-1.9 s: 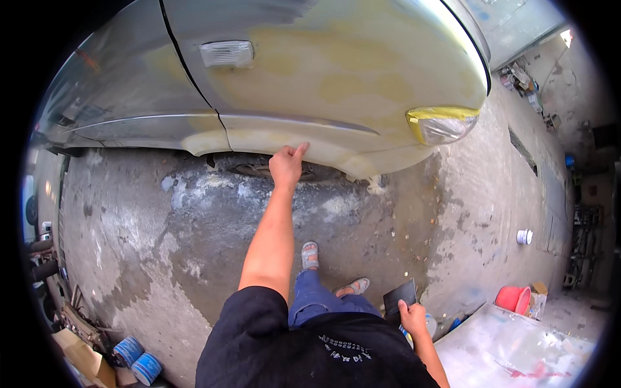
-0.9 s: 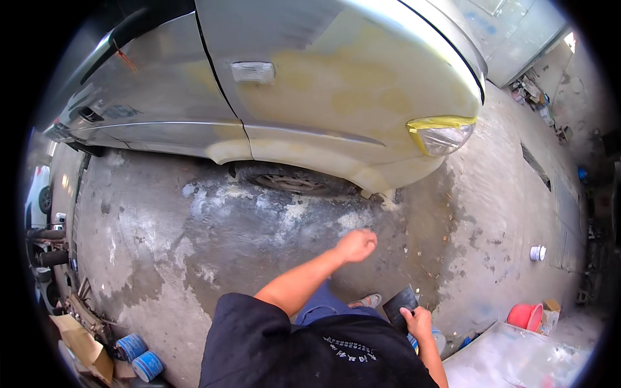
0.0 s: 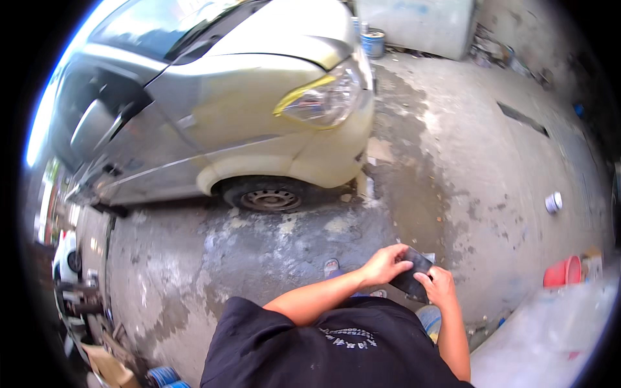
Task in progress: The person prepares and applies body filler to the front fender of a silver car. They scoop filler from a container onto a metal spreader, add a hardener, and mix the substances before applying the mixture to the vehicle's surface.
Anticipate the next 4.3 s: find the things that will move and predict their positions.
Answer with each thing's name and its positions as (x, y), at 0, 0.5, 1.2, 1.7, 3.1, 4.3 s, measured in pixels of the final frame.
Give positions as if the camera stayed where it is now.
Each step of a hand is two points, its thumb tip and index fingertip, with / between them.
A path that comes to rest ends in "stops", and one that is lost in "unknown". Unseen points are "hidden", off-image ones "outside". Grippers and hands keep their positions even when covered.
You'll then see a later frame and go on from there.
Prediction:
smooth steel spreader: (410, 273) (449, 221) (518, 186) (555, 199) (574, 131) (568, 123)
stained steel spreader: hidden (456, 254) (522, 207) (564, 206) hidden (578, 155)
left hand: (405, 261)/(404, 250) (443, 204)/(443, 200) (520, 181)/(522, 172) (559, 195)/(556, 193) (575, 130)/(573, 127) (569, 117)/(570, 124)
right hand: (416, 274)/(426, 276) (462, 250)/(459, 252) (525, 204)/(524, 198) (565, 204)/(564, 198) (578, 167)/(579, 161) (579, 154)/(578, 158)

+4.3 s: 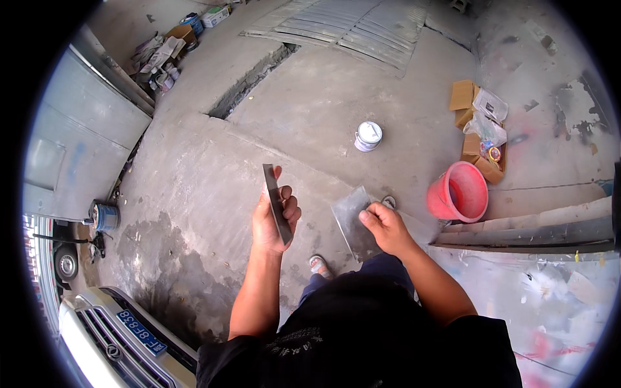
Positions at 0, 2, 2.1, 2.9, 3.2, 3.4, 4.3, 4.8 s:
smooth steel spreader: (276, 203) (327, 218) (327, 218) (354, 225) (348, 219) (353, 219) (338, 208) (360, 212)
stained steel spreader: (357, 223) (365, 207) (364, 209) (384, 228) (382, 227) (382, 224) (381, 227) (388, 232)
left hand: (265, 186)/(283, 173) (324, 213)/(321, 204) (326, 214)/(322, 204) (358, 227)/(350, 211) (349, 217)/(341, 204) (354, 218)/(347, 203) (340, 205)/(333, 192) (361, 216)/(354, 210)
right hand: (359, 219)/(363, 219) (369, 211)/(373, 193) (368, 213)/(372, 194) (372, 234)/(370, 210) (374, 240)/(377, 210) (374, 237)/(380, 205) (373, 238)/(377, 206) (381, 233)/(378, 212)

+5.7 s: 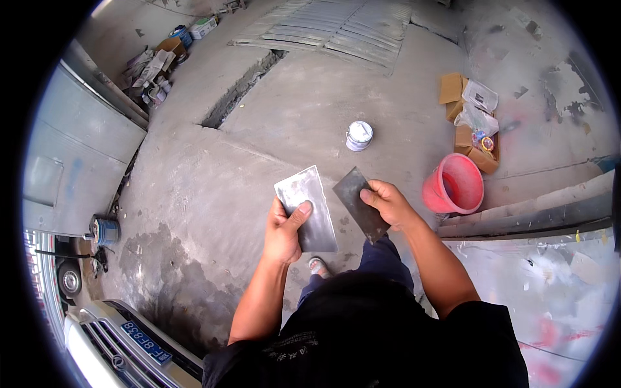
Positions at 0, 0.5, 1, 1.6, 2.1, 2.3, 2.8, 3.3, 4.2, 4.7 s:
smooth steel spreader: (307, 210) (290, 217) (336, 203) (383, 157) (397, 131) (389, 125) (344, 144) (353, 163) (348, 144) (335, 146)
stained steel spreader: (362, 204) (353, 184) (367, 187) (408, 135) (402, 119) (398, 113) (354, 136) (362, 156) (340, 129) (341, 140)
white hardener tube: (362, 130) (362, 130) (362, 130) (362, 130) (362, 130) (362, 130) (362, 130) (362, 130) (384, 150) (385, 122)
left hand: (306, 202)/(300, 188) (278, 203)/(289, 201) (344, 177)/(343, 181) (388, 142)/(378, 138) (390, 116)/(392, 121) (388, 112)/(387, 116) (343, 136)/(344, 135) (352, 156)/(350, 154) (337, 133)/(336, 135) (326, 132)/(329, 139)
right hand: (360, 194)/(358, 202) (353, 172)/(368, 179) (364, 184)/(373, 182) (408, 127)/(413, 137) (401, 91)/(398, 92) (386, 101)/(385, 105) (393, 123)/(397, 131) (365, 135)/(369, 131) (383, 149)/(390, 154) (372, 136)/(373, 133)

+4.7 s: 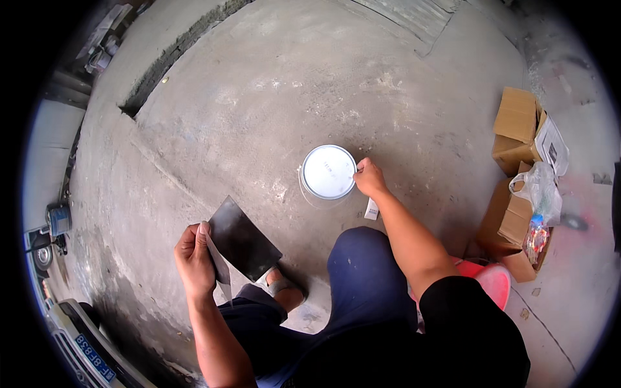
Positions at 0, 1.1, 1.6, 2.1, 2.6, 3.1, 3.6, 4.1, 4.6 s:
smooth steel spreader: (219, 267) (230, 254) (254, 277) (238, 265) (239, 284) (242, 290) (249, 286) (257, 288) (249, 275)
stained steel spreader: (244, 239) (289, 205) (321, 249) (324, 164) hidden hidden hidden (311, 186) (323, 191)
round white can lid: (329, 172) (404, 235) stops
small body filler can: (328, 176) (328, 176) (328, 176) (328, 176) (327, 174) (327, 174) (315, 187) (310, 190) (310, 196)
left hand: (201, 223)/(211, 236) (247, 210)/(250, 214) (265, 229)/(266, 241) (238, 219)/(243, 236) (232, 234)/(243, 253) (233, 237)/(246, 255) (238, 237)/(251, 253) (247, 244)/(252, 248) (242, 231)/(249, 241)
right hand: (355, 173)/(359, 165) (356, 207)/(348, 196) (340, 250)/(329, 248) (334, 172)/(331, 169) (322, 176)/(319, 176) (326, 175)/(319, 171) (315, 182)/(306, 173) (312, 191)/(303, 180) (338, 194)/(329, 183)

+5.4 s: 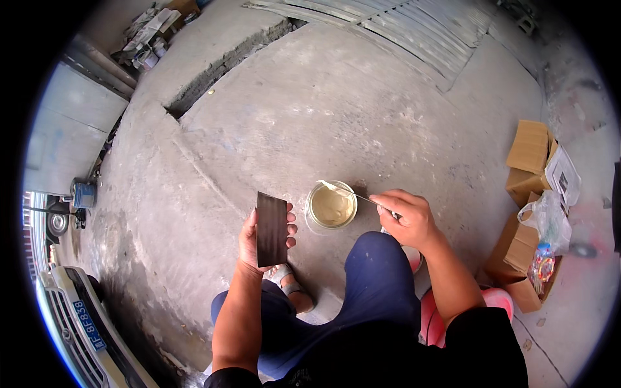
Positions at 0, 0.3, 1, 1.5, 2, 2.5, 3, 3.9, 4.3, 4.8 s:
smooth steel spreader: (272, 230) (272, 226) (268, 212) (254, 211) (278, 222) (275, 222) (262, 218) (249, 183) (254, 186) (257, 185)
stained steel spreader: (362, 198) (364, 197) (364, 195) (361, 197) (364, 189) (313, 225) (294, 195) (355, 175) (331, 154) (307, 182)
left hand: (249, 206)/(288, 204) (248, 210)/(286, 200) (252, 213)/(260, 201) (239, 220)/(242, 196) (265, 222)/(270, 212) (267, 223)/(271, 204) (251, 214)/(255, 194) (233, 192)/(233, 170) (239, 194)/(233, 172) (266, 207)/(259, 173)
right hand: (383, 209)/(376, 198) (392, 210)/(384, 198) (388, 208)/(382, 196) (385, 210)/(380, 197) (393, 202)/(388, 192) (360, 227)/(356, 235) (336, 206)/(309, 213) (369, 183)/(366, 156) (351, 151)/(345, 132) (321, 177)/(315, 155)

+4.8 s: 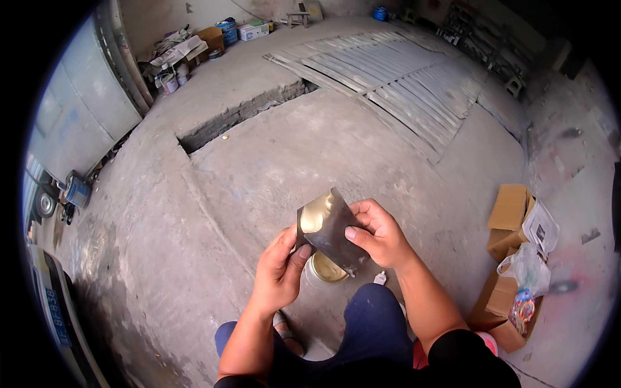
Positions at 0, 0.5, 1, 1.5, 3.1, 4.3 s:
smooth steel spreader: (304, 230) (297, 255) (296, 230) (287, 228) (306, 252) (336, 270)
stained steel spreader: (338, 234) (324, 239) (354, 216) (324, 234) (331, 235) (335, 226)
left hand: (307, 248)/(308, 221) (290, 250)/(294, 229) (288, 233)/(285, 218) (282, 237)/(273, 223) (298, 251)/(302, 230) (329, 268)/(334, 250)
right hand: (350, 231)/(346, 214) (362, 252)/(337, 255) (365, 233)/(364, 198) (342, 253)/(323, 230) (358, 249)/(342, 245) (348, 236)/(347, 234)

